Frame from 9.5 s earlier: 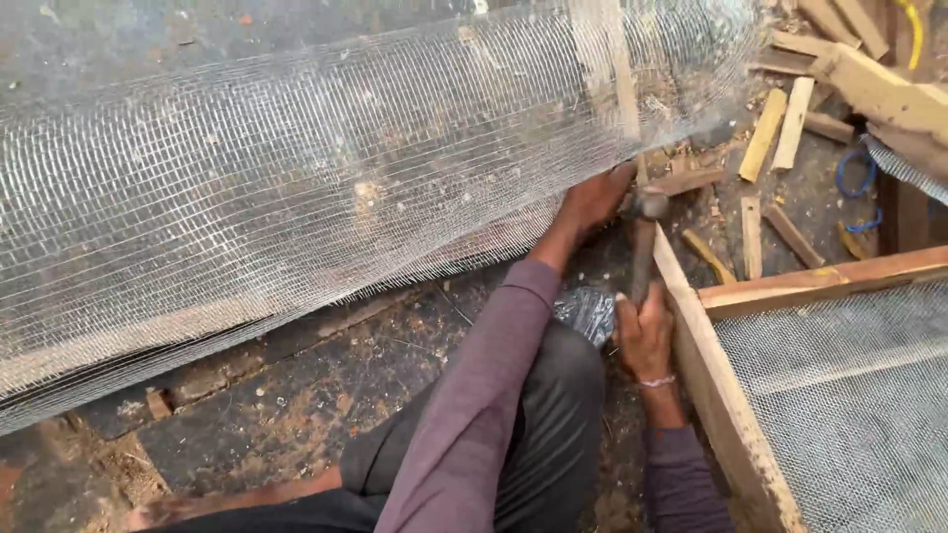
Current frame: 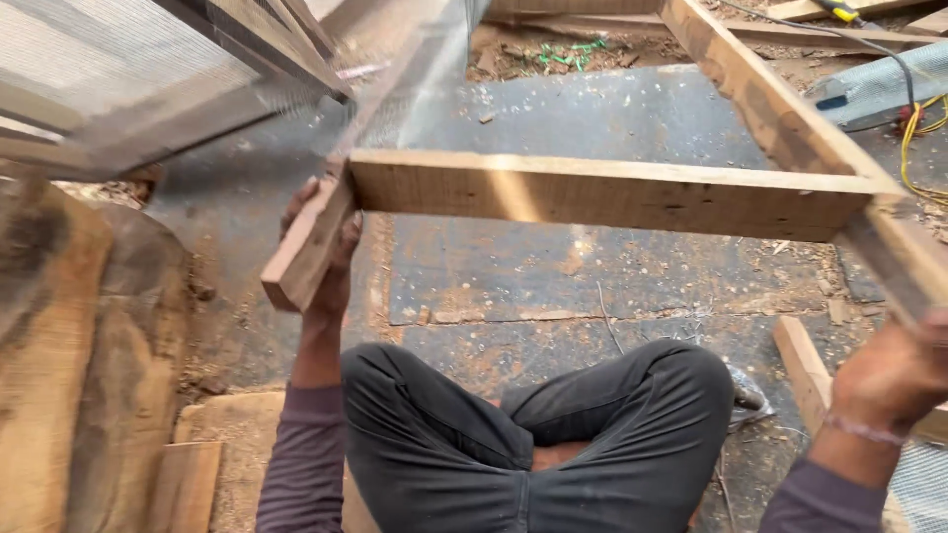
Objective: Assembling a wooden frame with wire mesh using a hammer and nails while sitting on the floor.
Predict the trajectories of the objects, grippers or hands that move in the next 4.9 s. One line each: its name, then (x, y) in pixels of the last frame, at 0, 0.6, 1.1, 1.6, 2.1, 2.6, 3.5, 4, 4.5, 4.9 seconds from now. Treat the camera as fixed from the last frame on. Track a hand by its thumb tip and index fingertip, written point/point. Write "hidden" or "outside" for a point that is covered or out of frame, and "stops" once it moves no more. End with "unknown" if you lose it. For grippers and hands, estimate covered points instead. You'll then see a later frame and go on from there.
wooden frame with crossbar: (600, 192) (577, 222) (565, 246) (561, 256) (546, 266) stops
curled wire mesh sheet: (415, 74) (381, 118) (397, 161) (417, 135) (457, 164) (543, 168) (564, 212) (564, 218) (569, 227) (530, 224)
left hand: (356, 227)/(313, 194) (371, 276)/(372, 232) (355, 226)/(363, 220) (373, 144)/(375, 154) (539, 170)/(540, 147) (658, 249)/(660, 232) (523, 287)/(537, 264) (514, 284)/(527, 267) (525, 287)/(533, 265) (554, 293)/(581, 262)

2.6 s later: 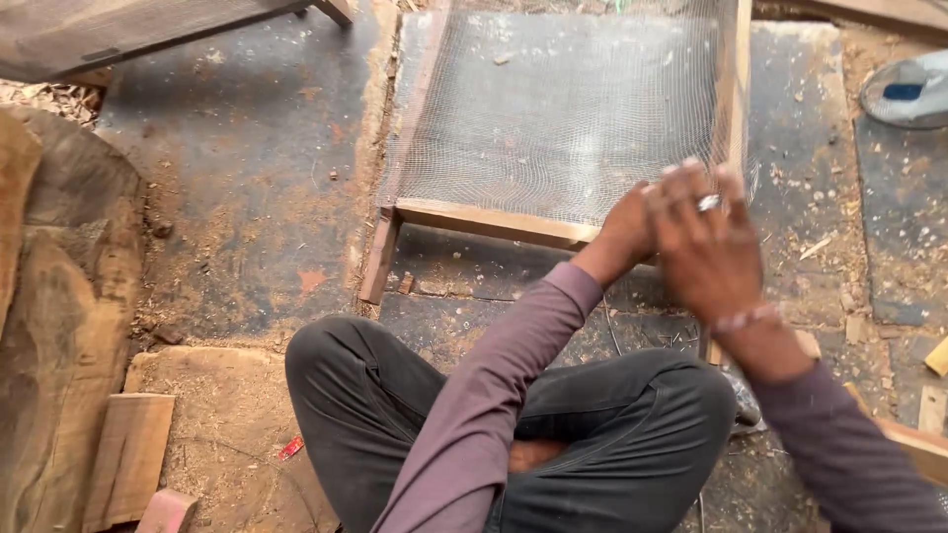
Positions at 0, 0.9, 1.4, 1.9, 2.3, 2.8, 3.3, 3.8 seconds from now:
curled wire mesh sheet: (570, 111) (583, 168) (581, 174) (585, 186) (543, 175) (508, 160) (500, 182) (515, 186)
left hand: (678, 228)/(685, 210) (523, 246)/(542, 223) (513, 241)/(531, 224) (526, 247)/(538, 224) (555, 258)/(591, 230) (567, 256)/(597, 228) stops
right hand: (680, 226)/(658, 193) (749, 259)/(737, 236) (747, 274)/(729, 248) (746, 279)/(732, 255) (731, 286)/(728, 253) (699, 320)/(685, 304) (694, 336)/(691, 331) (716, 304)/(711, 303)

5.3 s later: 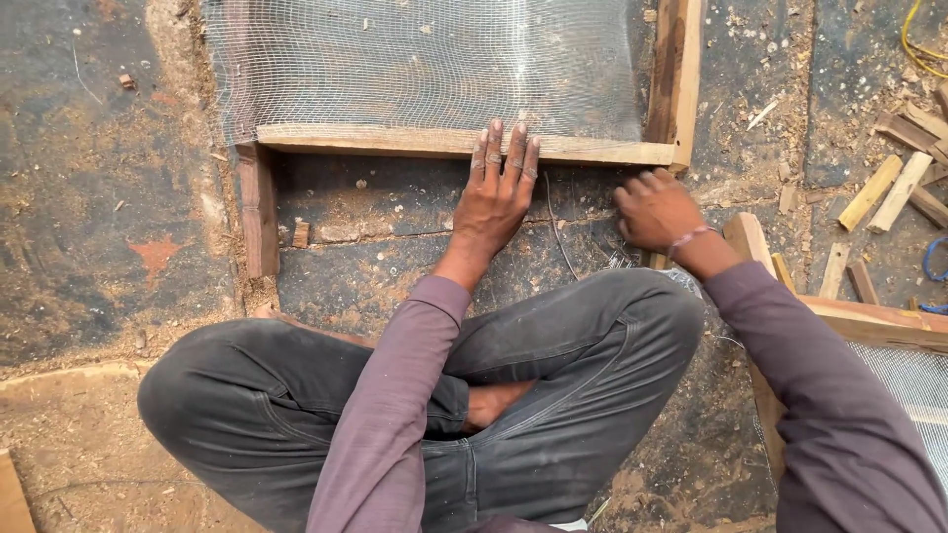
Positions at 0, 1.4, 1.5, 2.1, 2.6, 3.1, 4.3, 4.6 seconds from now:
curled wire mesh sheet: (422, 67) outside outside outside outside outside outside outside
left hand: (511, 172)/(534, 138) (349, 125)/(345, 87) (345, 129)/(342, 78) (363, 131)/(341, 91) (358, 131)/(342, 96) (338, 119)/(334, 98) (338, 110)/(348, 106) (346, 89)/(343, 88)
right hand: (624, 219)/(631, 200) (407, 114)/(382, 100) (404, 105)/(386, 92) (334, 84)/(332, 73) (340, 65)/(345, 52) (409, 69)/(422, 76) (384, 66)/(402, 72) (368, 69)/(401, 80)

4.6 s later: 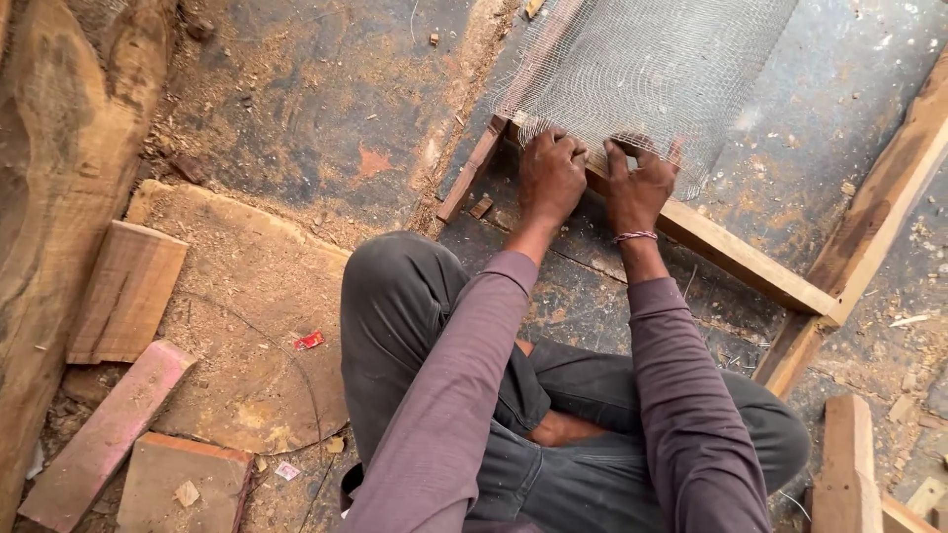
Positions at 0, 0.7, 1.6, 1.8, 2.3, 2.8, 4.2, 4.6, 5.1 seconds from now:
curled wire mesh sheet: (652, 74) (645, 72) (617, 122) (615, 117) (632, 116) (629, 125) (646, 100) (633, 96) (633, 98)
hammer with wooden handle: hidden hidden hidden hidden hidden (884, 518) (634, 216) (634, 206) (623, 209)
left hand: (584, 152)/(580, 149) (587, 148)/(582, 138) (601, 169)/(594, 165) (606, 173)/(600, 166) (606, 174)/(599, 172) (607, 173)/(600, 169) (598, 169)/(592, 163) (605, 178)/(568, 119) (606, 178)/(554, 118)
right hand: (607, 146)/(623, 167) (593, 138)/(594, 139) (824, 473)/(827, 464) (769, 506)/(794, 505) (736, 520)/(736, 509) outside/(804, 515) (613, 255)/(628, 236) stops

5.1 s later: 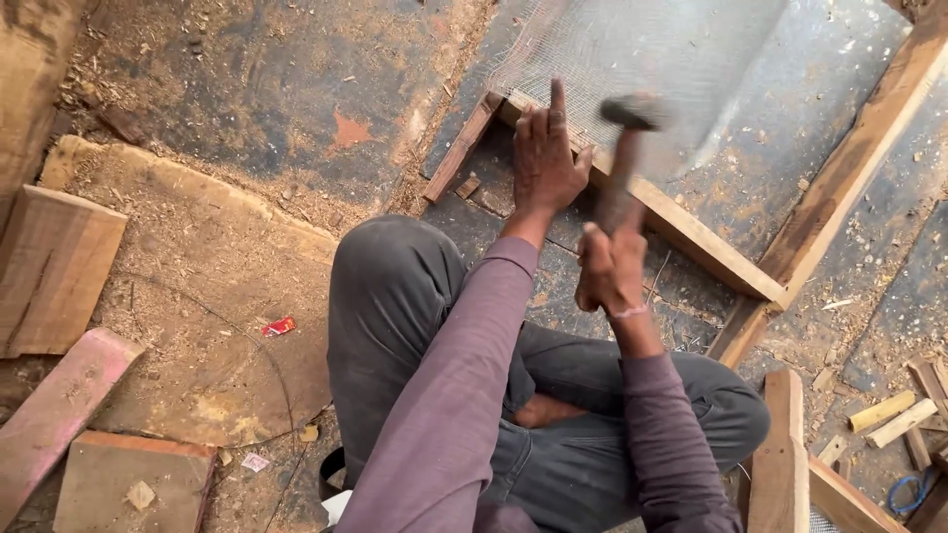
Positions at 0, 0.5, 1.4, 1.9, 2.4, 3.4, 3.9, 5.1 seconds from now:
curled wire mesh sheet: (637, 67) (638, 66) (627, 68) (641, 55) (635, 60) (587, 90) outside outside
hammer with wooden handle: (619, 181) (609, 187) (613, 189) (621, 190) (606, 188) (577, 305) (553, 325) (553, 325)
left hand: (590, 149)/(550, 79) (583, 156)/(550, 89) (580, 153)/(553, 84) (586, 156)/(559, 86) (584, 154)/(554, 86) (579, 156)/(564, 100) (612, 180)/(625, 147) (622, 187)/(637, 157)
right hand: (598, 227)/(612, 209) (594, 229)/(603, 209) (598, 223)/(607, 204) (602, 229)/(613, 212) (589, 226)/(605, 207) (580, 354)/(600, 329) (759, 378)/(759, 365) (688, 403)/(701, 400)

